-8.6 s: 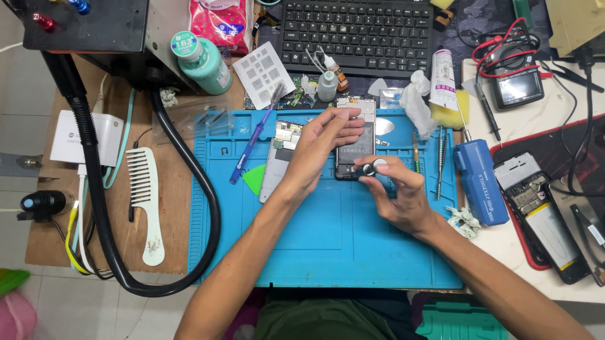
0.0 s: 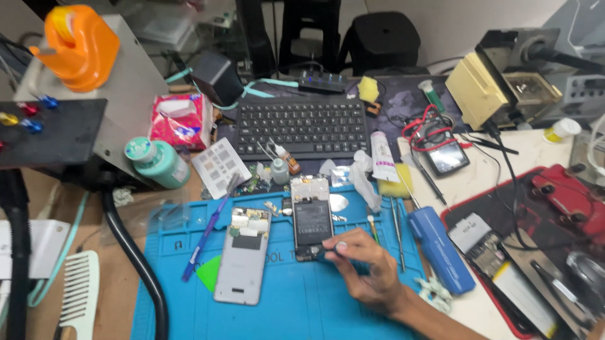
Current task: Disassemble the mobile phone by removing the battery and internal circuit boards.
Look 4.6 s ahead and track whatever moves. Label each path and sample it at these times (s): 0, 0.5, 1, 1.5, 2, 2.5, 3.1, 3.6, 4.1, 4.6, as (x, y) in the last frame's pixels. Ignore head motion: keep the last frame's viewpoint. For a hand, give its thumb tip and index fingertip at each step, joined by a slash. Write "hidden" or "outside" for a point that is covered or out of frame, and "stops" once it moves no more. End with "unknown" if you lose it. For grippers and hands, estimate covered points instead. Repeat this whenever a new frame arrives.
black precision screwdriver: (334, 249) (326, 247) (325, 238) (346, 225) (346, 229) (348, 228) (349, 226) (379, 189) stops
right hand: (326, 256)/(338, 248) (327, 255)/(337, 244) (323, 247)/(323, 228) (339, 238)/(347, 206) (341, 242)/(348, 210) (342, 242)/(349, 211) (342, 238)/(351, 206) (371, 197)/(382, 176) stops

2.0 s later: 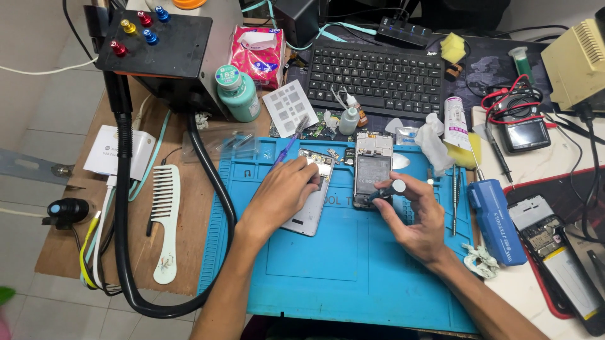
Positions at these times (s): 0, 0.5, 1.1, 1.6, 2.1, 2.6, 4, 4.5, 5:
black precision screwdriver: (388, 191) (389, 190) (391, 188) (431, 157) (435, 156) (436, 158) (429, 165) (432, 165) (439, 162)
left hand: (313, 188)/(316, 182) (313, 185)/(312, 184) (300, 177)/(306, 178) (370, 157)/(379, 156) (385, 165)/(389, 159) (386, 167)/(390, 160) (383, 165)/(386, 157) (383, 165)/(387, 158) (371, 155)/(388, 147)
right hand: (379, 203)/(393, 172) (379, 203)/(394, 173) (381, 199)/(398, 169) (420, 164)/(437, 145) (423, 160)/(442, 145) (422, 162)/(441, 147) (419, 166)/(435, 158) (420, 165)/(437, 158) (423, 162)/(439, 153)

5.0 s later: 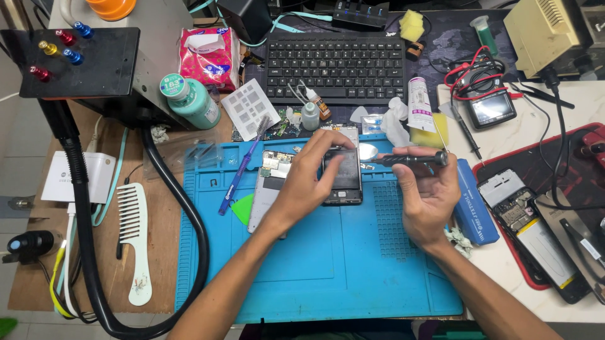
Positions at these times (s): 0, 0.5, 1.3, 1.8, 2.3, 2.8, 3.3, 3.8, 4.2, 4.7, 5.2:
black precision screwdriver: (410, 160) (423, 161) (426, 169) (417, 165) (398, 150) (379, 156) (369, 161) (369, 161) (381, 156) (378, 158) (380, 162)
opened phone body with black battery: (341, 165) (340, 171) (336, 187) (344, 197) (339, 203) stops
left hand: (341, 159)/(357, 149) (325, 180)/(362, 175) (344, 210)/(324, 170) (366, 199)/(332, 186) (336, 158)/(317, 144) (286, 120)/(288, 131) (320, 149)/(320, 150) (325, 167)/(341, 161) (319, 165)/(340, 156) stops
right hand: (394, 162)/(410, 150) (407, 164)/(425, 152) (410, 168)/(429, 158) (405, 167)/(421, 155) (386, 157)/(396, 135) (368, 164)/(396, 132) (364, 169)/(387, 152) (363, 170)/(381, 153) (374, 163)/(395, 145) (370, 167)/(389, 150) (380, 163)/(391, 156)

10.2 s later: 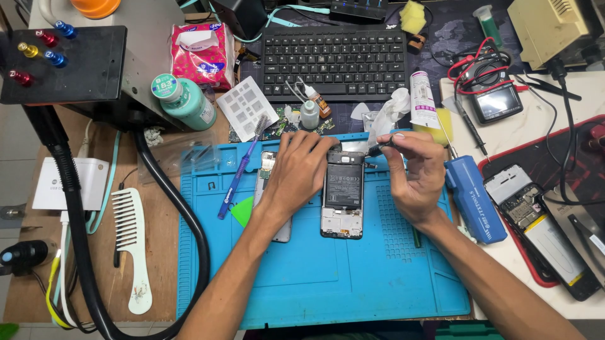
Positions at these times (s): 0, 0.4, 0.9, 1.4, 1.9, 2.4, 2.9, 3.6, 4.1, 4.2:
black precision screwdriver: (380, 146) (379, 145) (378, 144) (377, 145) (380, 145) (374, 146) (391, 150) (387, 138) (371, 156) (370, 156)
opened phone body with black battery: (342, 195) (342, 195) (342, 194) (343, 195) (344, 196) (342, 195) (340, 195) (334, 207) (305, 176) (309, 187)
left hand: (320, 152)/(337, 144) (328, 152)/(338, 145) (355, 190)/(347, 144) (354, 191)/(350, 148) (354, 192)/(348, 151) (353, 191)/(348, 150) (355, 183)/(353, 149) (349, 188)/(343, 170) (282, 176)/(293, 150) (284, 195)/(303, 163)
right hand: (388, 146)/(397, 135) (381, 146)/(394, 136) (383, 145)/(395, 133) (380, 147)/(389, 138) (384, 142)/(394, 136) (372, 148)/(385, 136) (389, 147)/(416, 126) (391, 140)/(393, 112) (376, 142)/(379, 127) (375, 141)/(382, 127)

